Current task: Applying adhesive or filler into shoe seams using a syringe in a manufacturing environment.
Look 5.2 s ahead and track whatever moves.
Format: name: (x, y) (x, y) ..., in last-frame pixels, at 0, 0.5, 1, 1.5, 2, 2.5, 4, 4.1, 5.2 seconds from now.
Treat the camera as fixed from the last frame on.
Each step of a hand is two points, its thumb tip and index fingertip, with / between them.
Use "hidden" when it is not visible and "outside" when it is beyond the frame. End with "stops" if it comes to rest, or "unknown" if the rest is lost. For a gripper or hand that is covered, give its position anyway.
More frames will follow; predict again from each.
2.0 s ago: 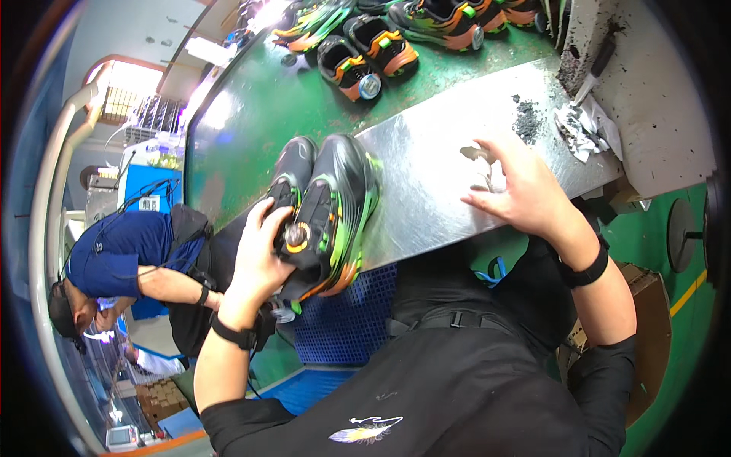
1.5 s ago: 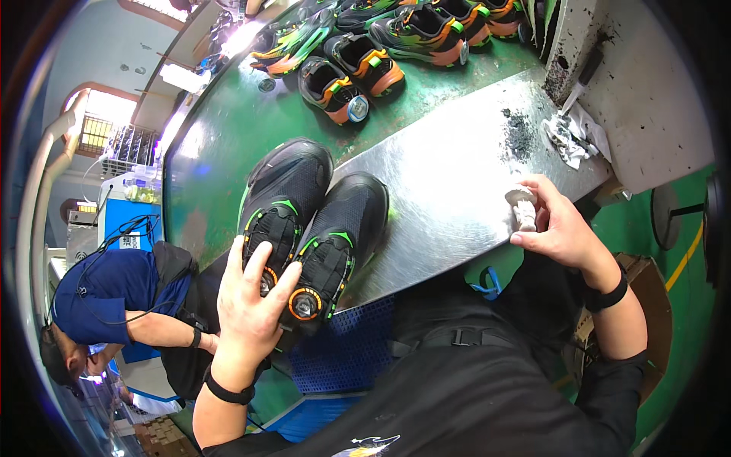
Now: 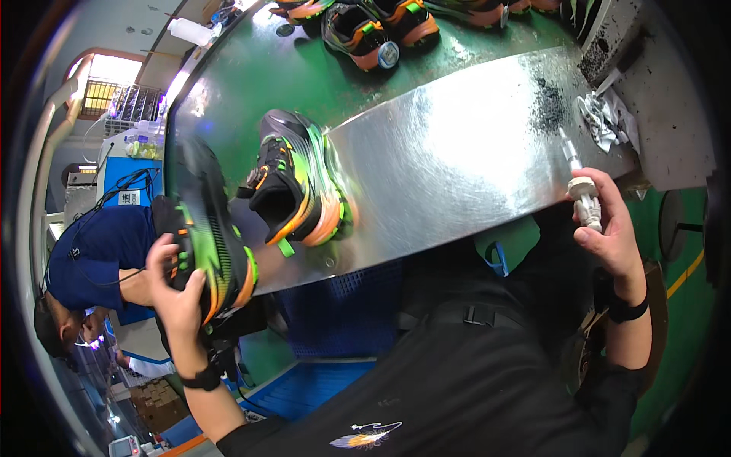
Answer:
syringe with rag-wrapped plunger: (580, 183) (605, 189) (613, 217) (580, 199) (571, 194) (576, 199) (590, 231) (590, 231) (598, 193)
black, green and orange sneaker (left shoe): (211, 240) (461, 188) (446, 189) stops
left hand: (197, 273)/(173, 244) (407, 232)/(438, 203) (379, 246)/(423, 219) (386, 246)/(426, 212) (388, 243)/(427, 210) (380, 244)/(422, 205) unknown
right hand: (575, 237)/(575, 175) (612, 240)/(599, 178) (666, 308)/(617, 218) (675, 249)/(597, 195) (662, 244)/(582, 191) (662, 257)/(585, 197) (648, 320)/(603, 237) (648, 320)/(602, 237) (578, 304)/(601, 208)

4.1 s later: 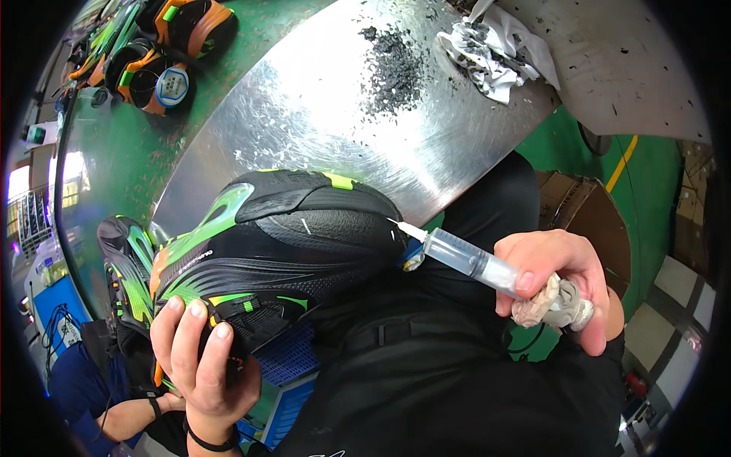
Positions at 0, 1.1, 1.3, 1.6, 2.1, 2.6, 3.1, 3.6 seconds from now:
syringe with rag-wrapped plunger: (493, 272) (500, 209) (444, 197) (416, 251) (470, 206) (506, 228) (452, 188) (391, 145)
black, green and orange sneaker (left shoe): (274, 254) (274, 256) (275, 255) (266, 257) (255, 255) (102, 331) (88, 378) (129, 316)
left hand: (229, 356)/(223, 325) (235, 356)/(227, 325) (234, 355)/(227, 325) (231, 355)/(222, 325) (218, 339)/(203, 316) unknown
right hand: (601, 373)/(516, 287) (491, 373)/(506, 265) (460, 363)/(466, 242) (431, 364)/(419, 300) (511, 286)/(438, 152) (542, 320)/(494, 167) (468, 267)/(443, 156) (390, 203)/(389, 130)

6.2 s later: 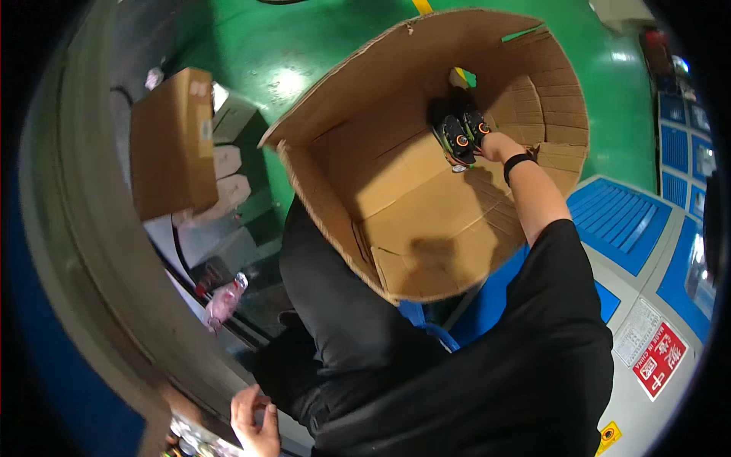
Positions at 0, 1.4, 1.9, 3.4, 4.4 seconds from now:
black, green and orange sneaker (left shoe): (451, 135) (430, 142) (469, 146) (498, 241) outside
black, green and orange sneaker (right shoe): (473, 122) (459, 140) (548, 135) (505, 294) hidden
left hand: (271, 405)/(257, 387) (242, 313)/(241, 289) (252, 375)/(238, 347) (288, 444)/(278, 435) outside
right hand: (487, 152)/(487, 150) (438, 170)/(449, 172) (532, 192)/(509, 148) (498, 218)/(497, 212) outside

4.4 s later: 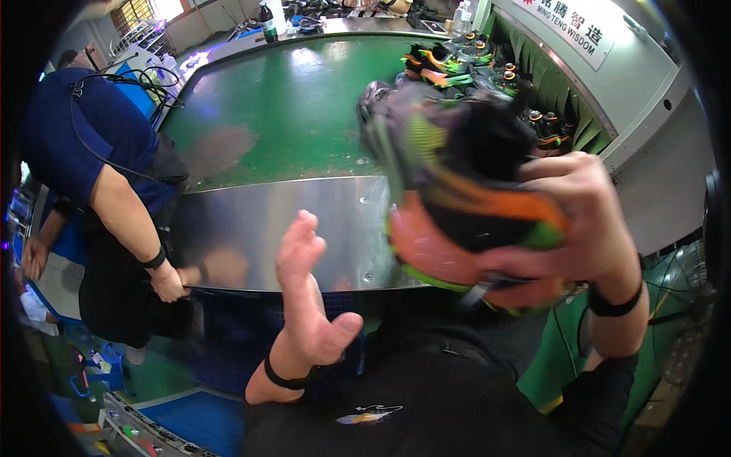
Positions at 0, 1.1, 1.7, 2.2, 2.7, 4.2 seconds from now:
syringe with rag-wrapped plunger: hidden (527, 218) (527, 218) (527, 226) (535, 231) (513, 212)
black, green and orange sneaker (left shoe): (457, 194) (350, 206) (346, 194) (393, 179) (401, 200) (404, 231)
black, green and orange sneaker (right shoe): hidden (398, 221) (375, 225) (420, 233) (431, 251) (435, 279)
left hand: (360, 318)/(314, 235) (360, 263)/(346, 197) (342, 247)/(335, 187) (361, 251)/(396, 219) (375, 268)/(398, 250) (376, 282)/(394, 275)
right hand: (484, 263)/(508, 213) (525, 243)/(525, 206) (527, 246)/(529, 220) (523, 247)/(528, 222) (535, 251)/(532, 228) (581, 248)/(518, 217)

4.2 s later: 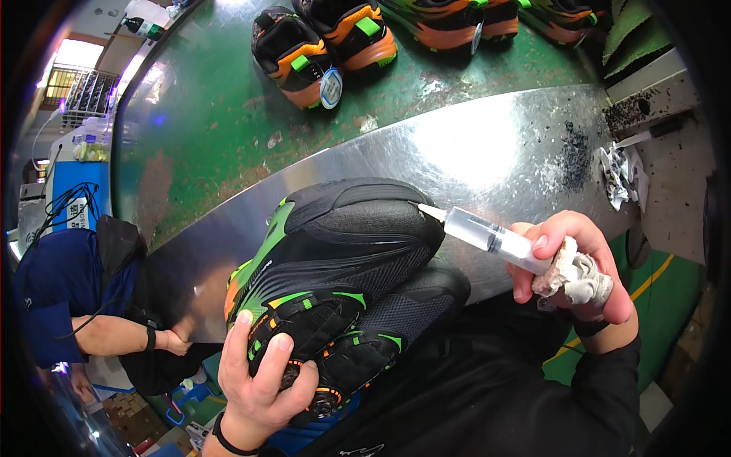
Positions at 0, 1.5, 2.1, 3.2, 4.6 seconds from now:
syringe with rag-wrapped plunger: (514, 248) (493, 288) (499, 295) (431, 138) (418, 138)
right hand: (634, 347)/(526, 254) (526, 423)/(503, 326) (527, 422)/(509, 333) (432, 225)/(413, 131) (433, 221)/(400, 123)

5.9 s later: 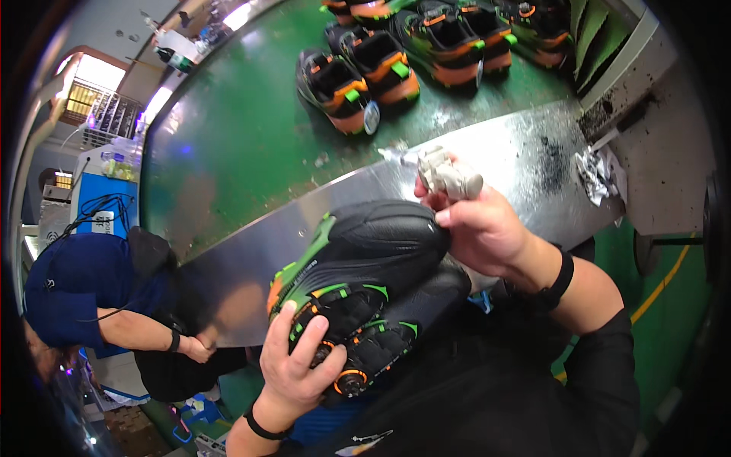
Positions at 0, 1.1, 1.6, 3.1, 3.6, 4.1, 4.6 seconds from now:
syringe with rag-wrapped plunger: (436, 169) (487, 166) (536, 218) (515, 196) (517, 212) (518, 215) (519, 205)
black, green and orange sneaker (left shoe): (354, 263) (351, 258) (356, 255) (205, 105) (248, 30) (281, 34) (269, 38)
black, green and orange sneaker (right shoe): (402, 326) (398, 318) (396, 315) (244, 128) (272, 51) (305, 52) (298, 58)
left hand: (338, 357)/(342, 351) (338, 347)/(337, 332) (331, 341)/(328, 322) (192, 144)/(193, 123) (237, 46)/(241, 32) (268, 51)/(263, 30) (244, 49)/(235, 43)
right hand: (443, 226)/(420, 159) (488, 219)/(473, 155) (539, 276)/(532, 214) (508, 241)/(513, 191) (505, 262)/(512, 215) (502, 262)/(512, 217) (500, 250)/(510, 205)

